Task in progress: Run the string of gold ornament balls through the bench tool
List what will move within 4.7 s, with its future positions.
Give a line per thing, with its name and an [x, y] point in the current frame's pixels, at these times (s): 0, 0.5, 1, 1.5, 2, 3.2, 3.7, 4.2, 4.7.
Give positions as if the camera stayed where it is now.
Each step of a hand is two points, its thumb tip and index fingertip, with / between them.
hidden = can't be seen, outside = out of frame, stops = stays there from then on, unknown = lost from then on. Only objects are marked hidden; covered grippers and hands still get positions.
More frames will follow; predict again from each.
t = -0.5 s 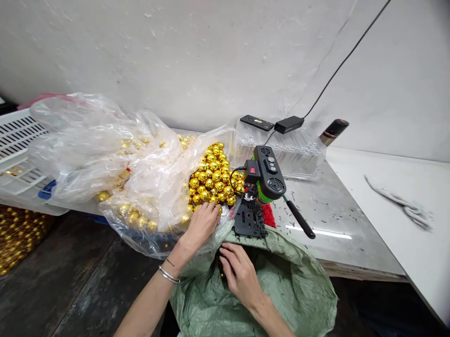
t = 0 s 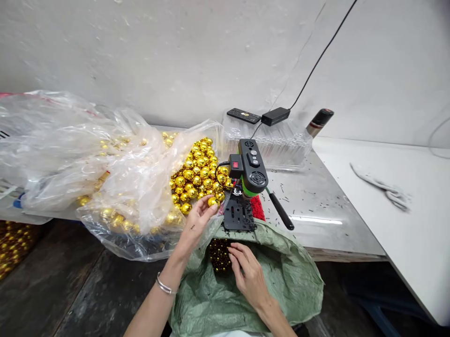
black lever handle of the bench drill press: [281, 212] [281, 212] [281, 212] [268, 227] hidden [277, 216] [277, 219] [266, 227] [273, 224]
gold ornament ball: [212, 202] [231, 206] [238, 207] [240, 207] [240, 208] hidden hidden hidden hidden
gold ornament ball: hidden hidden hidden hidden hidden [222, 202] [240, 205] stops
left hand: [216, 205]/[214, 198] [234, 207]/[231, 201] [240, 211]/[238, 203] [241, 211]/[238, 202] [241, 211]/[239, 203] [223, 201]/[220, 195] [240, 208]/[239, 200] stops
right hand: [234, 256]/[226, 250] [243, 259]/[234, 252] [277, 243]/[282, 228] [263, 217]/[255, 223] unknown

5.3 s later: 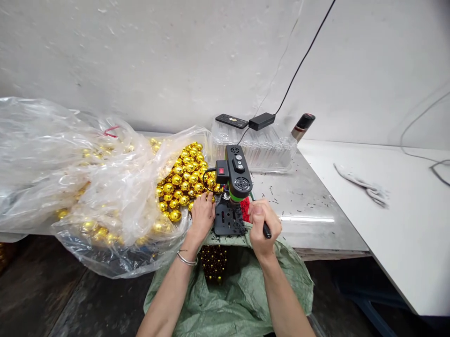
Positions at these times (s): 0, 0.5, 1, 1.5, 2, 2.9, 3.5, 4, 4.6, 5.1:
black lever handle of the bench drill press: [262, 222] [262, 222] [262, 223] [263, 223] [254, 231] [264, 219] [262, 223] stops
gold ornament ball: hidden [207, 204] [225, 213] [231, 211] [231, 211] [227, 230] hidden hidden hidden hidden
gold ornament ball: [194, 207] [194, 207] [194, 207] [194, 207] [194, 207] [194, 207] [199, 203] [223, 210] [229, 213] [229, 210]
left hand: [212, 201]/[213, 193] [212, 204]/[207, 198] [227, 216]/[226, 206] [232, 215]/[231, 206] [233, 215]/[230, 207] [230, 230]/[226, 213] [203, 202]/[202, 197] [226, 212]/[223, 204] [230, 216]/[229, 207] [231, 214]/[229, 205]
right hand: [257, 208]/[250, 221] [256, 209]/[250, 222] [256, 209]/[250, 223] [256, 209]/[251, 223] [251, 222]/[243, 229] [259, 203]/[253, 221] [257, 208]/[250, 224] stops

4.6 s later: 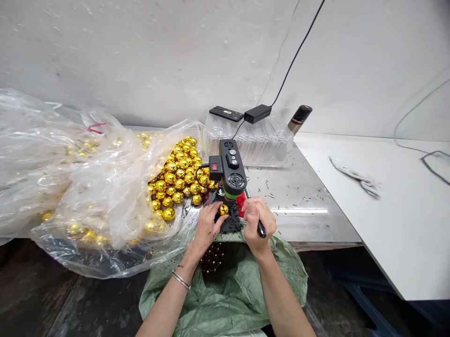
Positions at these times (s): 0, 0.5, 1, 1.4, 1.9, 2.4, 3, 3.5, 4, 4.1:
black lever handle of the bench drill press: [257, 222] [256, 223] [249, 228] [242, 227] [260, 216] [255, 222] [256, 222] [257, 223] [248, 229] [244, 230]
gold ornament ball: [224, 210] [224, 207] [226, 208] [225, 208] [223, 223] hidden hidden hidden hidden hidden
gold ornament ball: [197, 199] [197, 199] [197, 199] [197, 199] [197, 199] [199, 198] [217, 208] [225, 208] stops
left hand: [225, 213]/[224, 203] [226, 211]/[224, 202] [227, 213]/[225, 203] [227, 213]/[226, 204] [226, 226]/[221, 210] [202, 201]/[200, 193] [220, 209]/[218, 203] [226, 211]/[226, 203] stops
right hand: [251, 207]/[245, 222] [250, 208]/[243, 223] [245, 219]/[238, 226] [241, 222]/[236, 226] [252, 200]/[247, 218] [249, 208]/[244, 224] [249, 207]/[242, 220] [248, 208]/[242, 220] [246, 221]/[237, 226] [243, 222]/[235, 227]

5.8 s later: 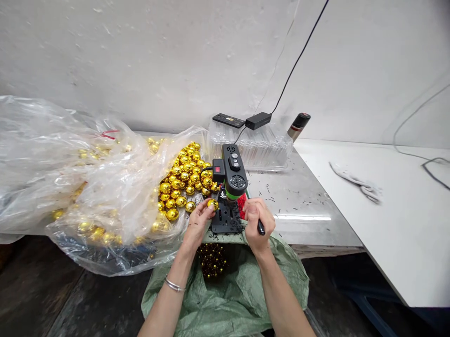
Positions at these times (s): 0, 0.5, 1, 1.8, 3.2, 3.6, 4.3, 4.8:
black lever handle of the bench drill press: [257, 220] [260, 216] [250, 228] [262, 211] [259, 220] [257, 221] [247, 228] [258, 223]
gold ornament ball: [212, 205] [226, 209] [228, 209] [224, 216] hidden hidden hidden hidden
gold ornament ball: [190, 207] [190, 207] [190, 207] [190, 207] [225, 208] [227, 210] [228, 209] [225, 248]
left hand: [213, 204]/[212, 199] [227, 213]/[225, 205] [229, 213]/[227, 205] [226, 221]/[223, 210] [226, 211]/[225, 204] [229, 213]/[227, 206] [229, 212]/[227, 205] [215, 228]/[211, 212]
right hand: [252, 207]/[246, 222] [254, 202]/[249, 218] [246, 220]/[239, 226] [255, 198]/[250, 216] [252, 205]/[247, 220] [252, 209]/[244, 221] [244, 220]/[238, 227] [251, 209]/[244, 221]

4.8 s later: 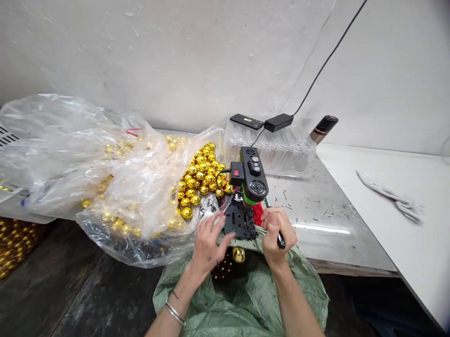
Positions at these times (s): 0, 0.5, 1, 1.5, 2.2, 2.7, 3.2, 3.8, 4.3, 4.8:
black lever handle of the bench drill press: [277, 232] [276, 233] [276, 231] [276, 233] [267, 237] [273, 236] [278, 230] stops
gold ornament ball: hidden [205, 197] [232, 212] [240, 215] [242, 213] [242, 214] [216, 273] hidden hidden hidden
gold ornament ball: hidden hidden hidden hidden hidden hidden hidden [217, 207] [237, 213] [241, 214]
left hand: [227, 231]/[225, 215] [209, 199]/[207, 192] [234, 212]/[233, 203] [241, 218]/[239, 209] [244, 218]/[241, 209] [244, 218]/[241, 209] [204, 221]/[205, 208] [218, 204]/[220, 200] [238, 216]/[235, 207] [239, 219]/[238, 209]
right hand: [271, 216]/[262, 229] [270, 216]/[263, 231] [270, 216]/[262, 231] [270, 217]/[263, 231] [265, 229]/[255, 233] [269, 221]/[260, 231] [273, 214]/[265, 230] [271, 214]/[264, 229] stops

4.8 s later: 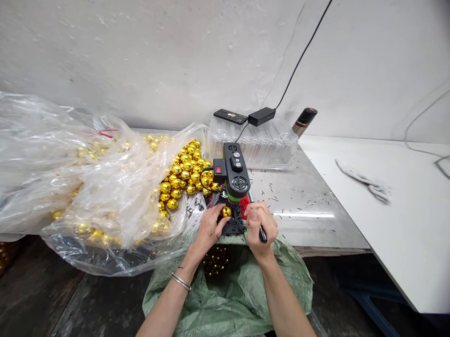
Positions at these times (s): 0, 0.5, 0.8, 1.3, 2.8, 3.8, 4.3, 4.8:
black lever handle of the bench drill press: [259, 227] [260, 227] [258, 230] [253, 232] [260, 227] [261, 224] [264, 221] [252, 231]
gold ornament ball: [226, 212] [227, 210] [229, 208] [228, 206] [237, 246] hidden hidden hidden
gold ornament ball: hidden hidden hidden hidden hidden [217, 206] [227, 209] [229, 210]
left hand: [227, 215]/[226, 206] [228, 215]/[227, 205] [230, 213]/[228, 205] [230, 215]/[228, 205] [209, 194]/[208, 191] [222, 204]/[217, 199] [227, 214]/[226, 204] [229, 215]/[227, 205]
right hand: [253, 212]/[247, 227] [253, 212]/[247, 227] [251, 216]/[245, 228] [247, 224]/[241, 229] [254, 212]/[246, 226] [255, 209]/[248, 223] [255, 204]/[251, 221] [249, 220]/[241, 229]

